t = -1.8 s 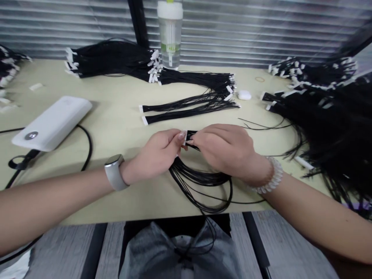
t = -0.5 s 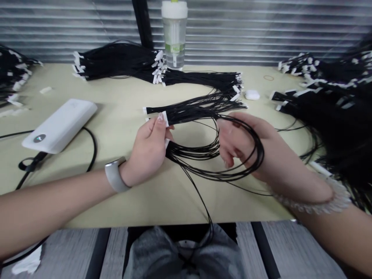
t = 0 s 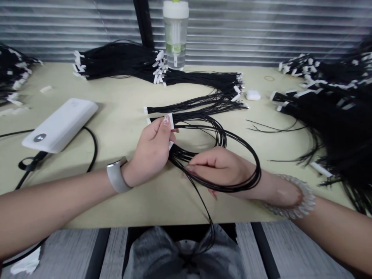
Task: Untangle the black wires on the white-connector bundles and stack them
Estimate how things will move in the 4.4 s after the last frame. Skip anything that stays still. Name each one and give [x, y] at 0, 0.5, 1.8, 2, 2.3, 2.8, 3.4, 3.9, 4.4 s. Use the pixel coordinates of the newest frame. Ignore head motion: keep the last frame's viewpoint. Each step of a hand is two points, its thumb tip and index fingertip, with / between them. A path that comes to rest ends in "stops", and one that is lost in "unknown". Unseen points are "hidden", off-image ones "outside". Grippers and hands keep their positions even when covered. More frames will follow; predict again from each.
black wire bundle with white connectors: [212, 147] [210, 157] [211, 171] [211, 171] [211, 172] [211, 177] [214, 161] [208, 152] [216, 164]
left hand: [170, 118]/[174, 139] [173, 119]/[176, 139] [182, 129]/[183, 151] [184, 131]/[182, 152] [186, 131]/[185, 153] [188, 134]/[184, 155] [175, 120]/[177, 138] [169, 116]/[172, 137] [179, 124]/[178, 146]
right hand: [187, 169]/[203, 186] [235, 138]/[234, 142] [212, 135]/[212, 142] [211, 136]/[211, 144] [207, 140]/[209, 145] [202, 145]/[202, 148] [217, 142]/[239, 137] [231, 152]/[238, 161] [263, 99]/[273, 66]

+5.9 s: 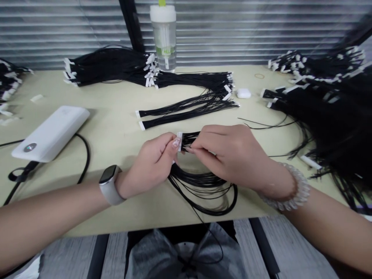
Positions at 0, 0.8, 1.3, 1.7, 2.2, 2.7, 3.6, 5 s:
black wire bundle with white connectors: [205, 180] [203, 182] [202, 150] [199, 150] [202, 157] [203, 172] [204, 172] [109, 31]
left hand: [179, 139]/[177, 160] [180, 135]/[177, 158] [161, 119]/[166, 138] [160, 118]/[165, 138] [164, 122]/[168, 144] [173, 135]/[173, 155] [175, 138]/[174, 157] unknown
right hand: [197, 147]/[198, 153] [194, 144]/[195, 150] [209, 143]/[233, 137] [211, 156]/[218, 163] [260, 81]/[252, 73] [201, 140]/[197, 147] [197, 139]/[203, 147] [178, 21]/[180, 4]

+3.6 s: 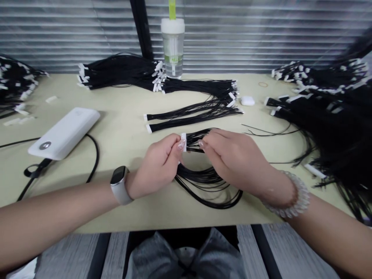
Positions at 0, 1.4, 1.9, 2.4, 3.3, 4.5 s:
black wire bundle with white connectors: [209, 176] [125, 42] [122, 58] hidden hidden hidden
black wire bundle with white connectors: [188, 110] [188, 110] [188, 110] [188, 110] [200, 88] [203, 166]
right hand: [204, 144]/[208, 152] [188, 34]/[191, 19] [179, 48]/[180, 49] [202, 86]/[202, 88] [217, 100]/[218, 98] unknown

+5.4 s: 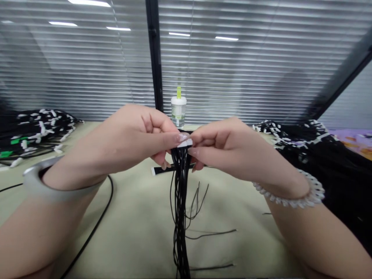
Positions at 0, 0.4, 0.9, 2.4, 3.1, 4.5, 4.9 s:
black wire bundle with white connectors: [181, 209] [183, 206] [176, 190] [195, 194] [192, 195] [201, 193] [200, 193]
left hand: [182, 137]/[172, 152] [180, 137]/[170, 149] [159, 107]/[152, 121] [167, 118]/[160, 131] [170, 117]/[162, 129] [171, 141]/[175, 137] [170, 141]/[175, 137]
right hand: [193, 154]/[186, 161] [192, 154]/[190, 156] [201, 135]/[198, 142] [188, 150]/[172, 155] [180, 146]/[187, 159] [184, 144]/[176, 143] [182, 147]/[175, 143]

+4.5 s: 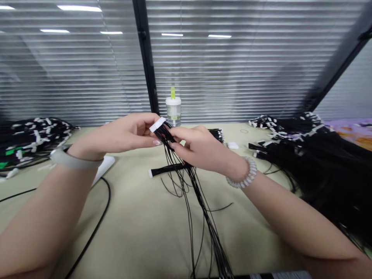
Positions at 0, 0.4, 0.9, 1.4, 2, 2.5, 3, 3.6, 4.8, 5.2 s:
black wire bundle with white connectors: [196, 192] [196, 192] [199, 192] [204, 189] [198, 195] [209, 181] [207, 166] [198, 161] [176, 168] [174, 168]
left hand: [163, 142]/[167, 139] [162, 142]/[167, 139] [160, 147]/[171, 144] [173, 141]/[177, 133] [184, 137]/[191, 141] [180, 128]/[179, 130] [172, 137]/[179, 135] [174, 142]/[170, 152] [172, 119]/[178, 125] [170, 113]/[164, 134]
right hand: [176, 144]/[169, 145] [174, 148]/[167, 145] [172, 150]/[174, 155] [178, 144]/[184, 147] [179, 156]/[186, 145] [186, 167]/[171, 123] [205, 159]/[181, 123] [216, 150]/[192, 115] [205, 129]/[148, 171] [210, 128]/[149, 167]

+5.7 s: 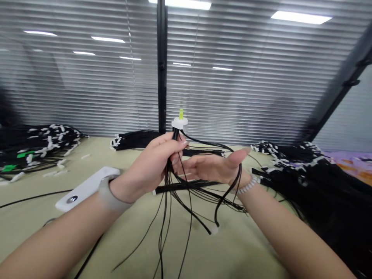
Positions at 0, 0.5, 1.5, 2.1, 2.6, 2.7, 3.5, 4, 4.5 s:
black wire bundle with white connectors: [195, 186] [212, 170] [177, 140] [207, 141] [234, 191] [227, 214] [207, 207] [217, 231] [219, 245]
left hand: [187, 145]/[184, 149] [178, 138]/[180, 144] [168, 150]/[178, 146] [211, 121]/[218, 137] [195, 182]/[193, 193] [187, 190]/[181, 204] [178, 183]/[177, 197] [182, 193]/[180, 206] [182, 211]/[178, 224]
right hand: [250, 151]/[186, 168] [291, 144]/[228, 142] [277, 115]/[236, 123] [348, 104]/[323, 109] unknown

